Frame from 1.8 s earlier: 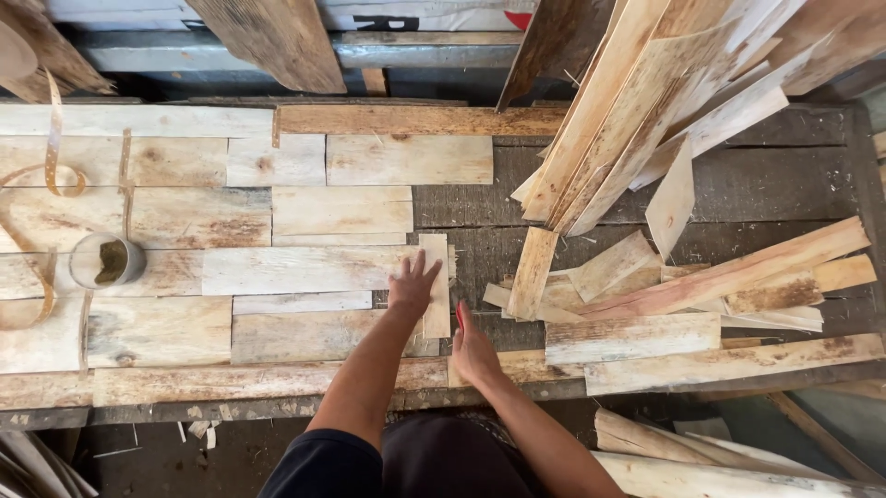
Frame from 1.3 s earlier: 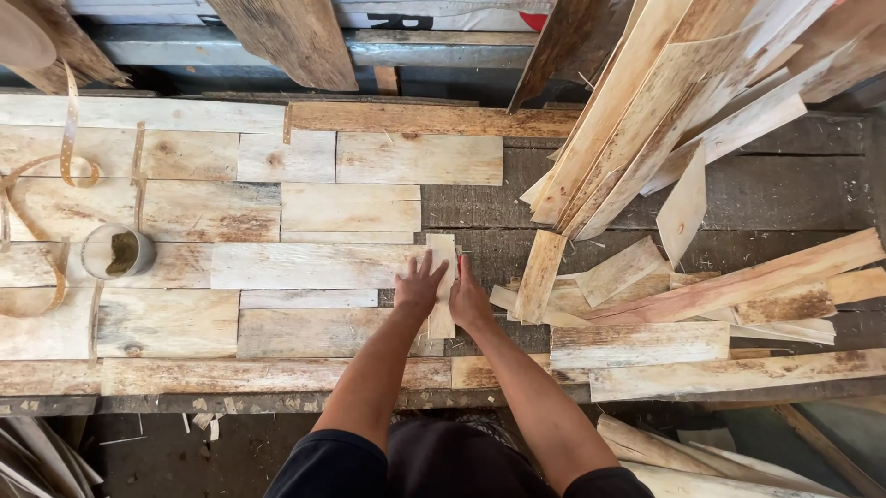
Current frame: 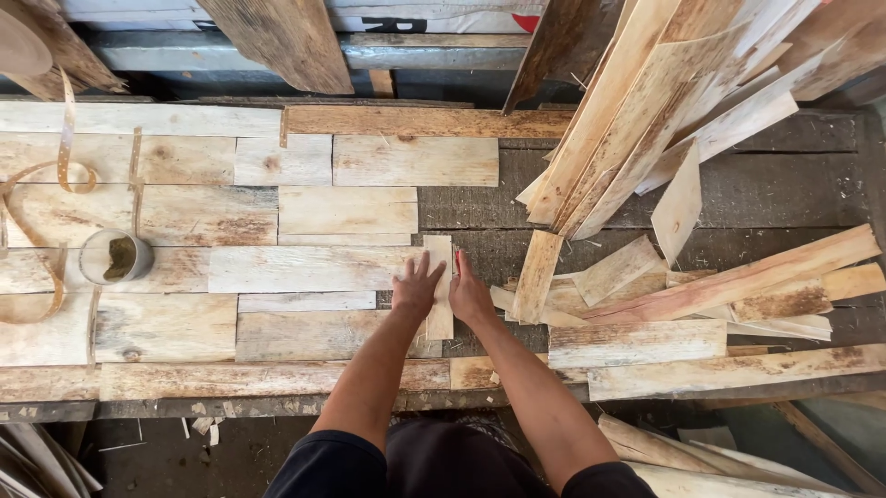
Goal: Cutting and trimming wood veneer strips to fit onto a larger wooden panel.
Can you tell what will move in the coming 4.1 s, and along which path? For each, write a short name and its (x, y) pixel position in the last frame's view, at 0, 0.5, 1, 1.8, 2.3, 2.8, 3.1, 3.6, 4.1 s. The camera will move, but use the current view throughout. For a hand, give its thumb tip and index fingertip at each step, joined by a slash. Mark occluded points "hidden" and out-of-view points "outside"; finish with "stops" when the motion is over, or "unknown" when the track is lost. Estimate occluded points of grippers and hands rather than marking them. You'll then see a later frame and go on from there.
red utility knife: (457, 260) (460, 306) (505, 269) (512, 279) stops
right hand: (455, 278)/(469, 250) (460, 325)/(469, 295) (512, 282)/(523, 268) (448, 263)/(465, 250) (450, 259)/(460, 232) (454, 272)/(456, 249) (454, 270)/(456, 255) (476, 268)/(477, 259) (452, 281)/(459, 264)

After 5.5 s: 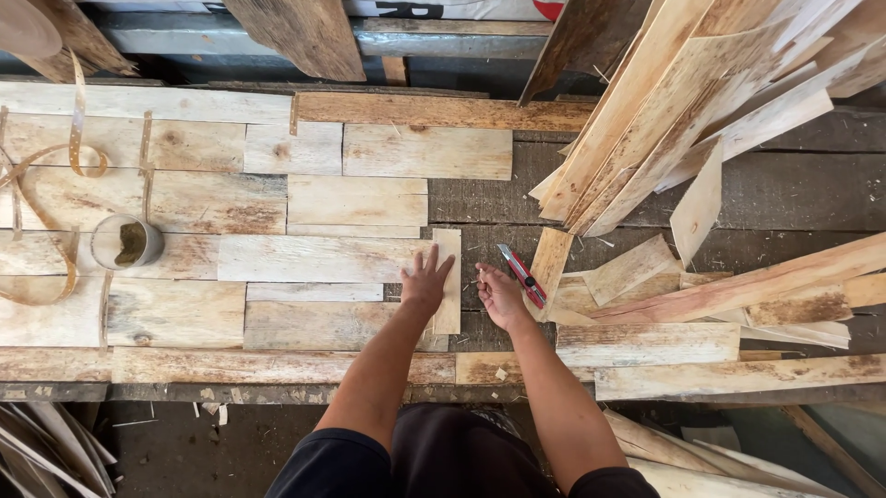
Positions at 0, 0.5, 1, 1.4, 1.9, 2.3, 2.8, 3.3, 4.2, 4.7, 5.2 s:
left hand: (439, 294)/(453, 254) (440, 296)/(451, 254) (438, 297)/(451, 254) (433, 292)/(452, 254) (438, 294)/(450, 254) (437, 294)/(450, 253) (443, 292)/(449, 264) (440, 287)/(447, 282) (487, 399)/(498, 393) (458, 428)/(460, 424) (409, 385)/(410, 380)
right hand: (480, 274)/(478, 268) (470, 274)/(474, 277) (472, 276)/(478, 278) (479, 276)/(471, 289) (463, 282)/(467, 282) (467, 282)/(473, 285) (502, 285)/(503, 303) (491, 373)/(504, 365) (524, 355)/(529, 359) (486, 396)/(492, 399) (453, 398)/(448, 391)

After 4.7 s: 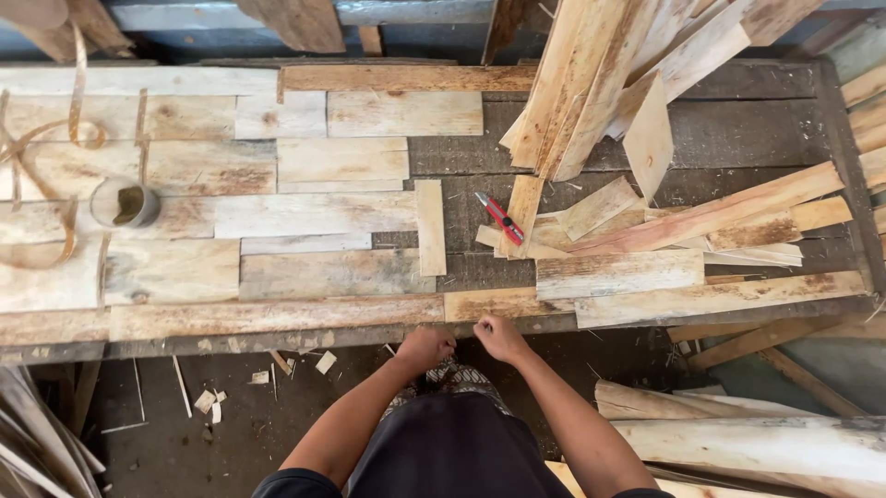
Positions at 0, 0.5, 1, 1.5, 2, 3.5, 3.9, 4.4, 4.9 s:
short rectangular tan veneer piece: (431, 227) (431, 227) (431, 227) (425, 225) (433, 262) (434, 276) stops
narrow pale veneer strip: (525, 246) (525, 246) (525, 246) (525, 246) (525, 246) (457, 254) (445, 260) (436, 259) (425, 257)
left hand: (451, 353)/(454, 351) (402, 314)/(403, 312) (417, 279)/(408, 258) (420, 278)/(413, 253) (414, 258)/(409, 271) (411, 247)/(415, 252) (390, 253)/(386, 253) (376, 248)/(375, 250) (404, 252)/(405, 254)
right hand: (476, 323)/(482, 328) (445, 327)/(440, 323) (442, 271)/(449, 252) (432, 253)/(445, 241) (463, 264)/(465, 274) (439, 240)/(434, 220) (441, 269)/(444, 245) (432, 270)/(437, 246) (430, 259)/(429, 254)

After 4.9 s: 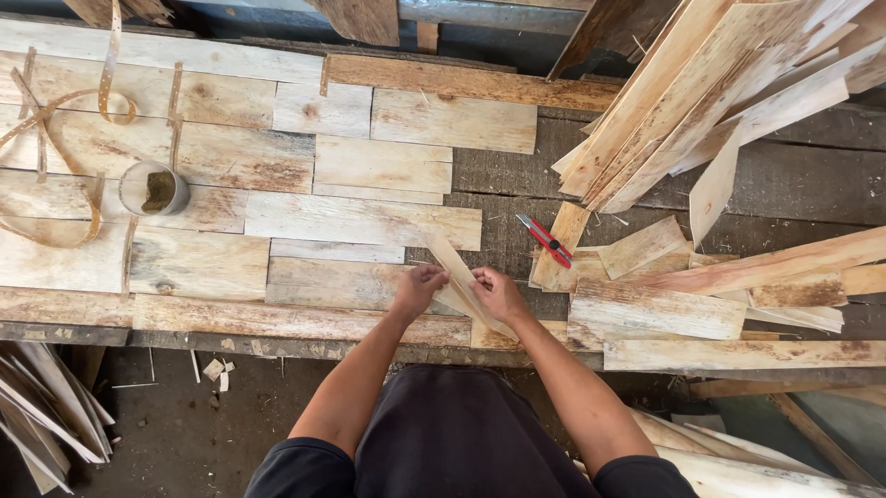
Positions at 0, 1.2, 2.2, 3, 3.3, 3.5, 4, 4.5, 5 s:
narrow pale veneer strip: (462, 278) (487, 269) (456, 269) (455, 257) stops
left hand: (444, 273)/(443, 273) (440, 295)/(433, 299) (428, 265)/(430, 271) (415, 293)/(407, 262) (413, 295)/(409, 260) (413, 296)/(410, 261) (413, 298)/(413, 261) (410, 297)/(409, 259) (410, 297)/(406, 258)
right hand: (470, 285)/(469, 277) (489, 271)/(489, 269) (472, 283)/(475, 260) (474, 272)/(473, 248) (469, 273)/(467, 248) (470, 274)/(477, 243) (490, 275)/(494, 255) stops

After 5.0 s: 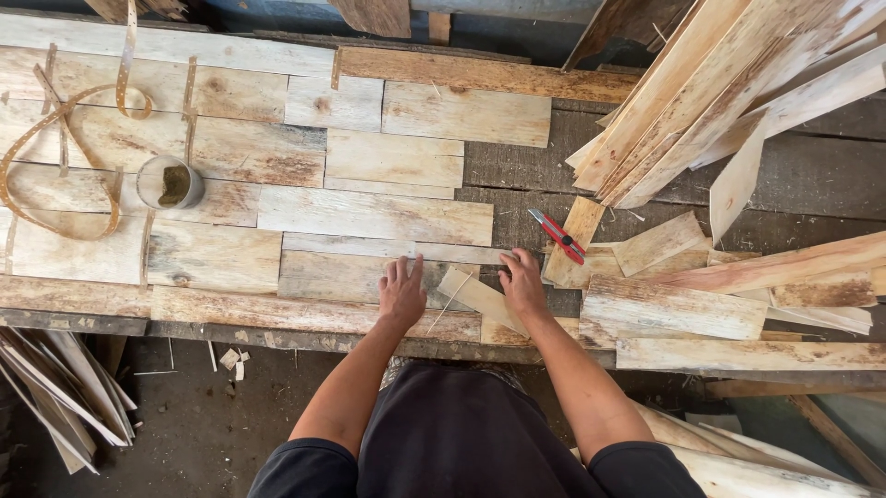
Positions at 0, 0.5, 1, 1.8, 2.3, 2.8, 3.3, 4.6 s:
red utility knife: (558, 237) (558, 237) (558, 237) (558, 237) (558, 237) (558, 237) (558, 237) (528, 240)
left hand: (420, 293)/(417, 255) (422, 293)/(418, 254) (419, 289)/(426, 251) (438, 270)/(444, 256) (436, 270)/(457, 236) (455, 264)/(461, 234) (455, 266)/(460, 236) (468, 273)/(463, 239)
right hand: (500, 273)/(502, 255) (497, 276)/(496, 257) (501, 277)/(498, 255) (500, 278)/(496, 256) (502, 279)/(497, 256) (484, 288)/(496, 257) (483, 302)/(492, 277) (529, 260)/(541, 243)

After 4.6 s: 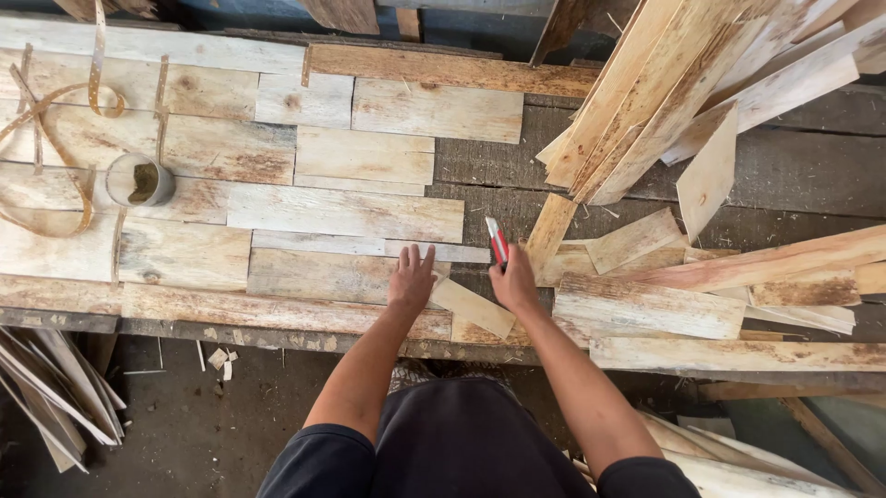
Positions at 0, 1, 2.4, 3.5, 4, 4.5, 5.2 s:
red utility knife: (498, 245) (457, 279) (449, 276) stops
left hand: (436, 278)/(431, 244) (429, 285)/(436, 254) (429, 285)/(437, 254) (429, 284)/(437, 253) (429, 285)/(437, 254) (426, 286)/(438, 258) (418, 290)/(438, 257)
right hand: (497, 265)/(509, 247) (447, 296)/(468, 271) (441, 296)/(462, 269) (441, 295)/(463, 269) (439, 295)/(459, 266) stops

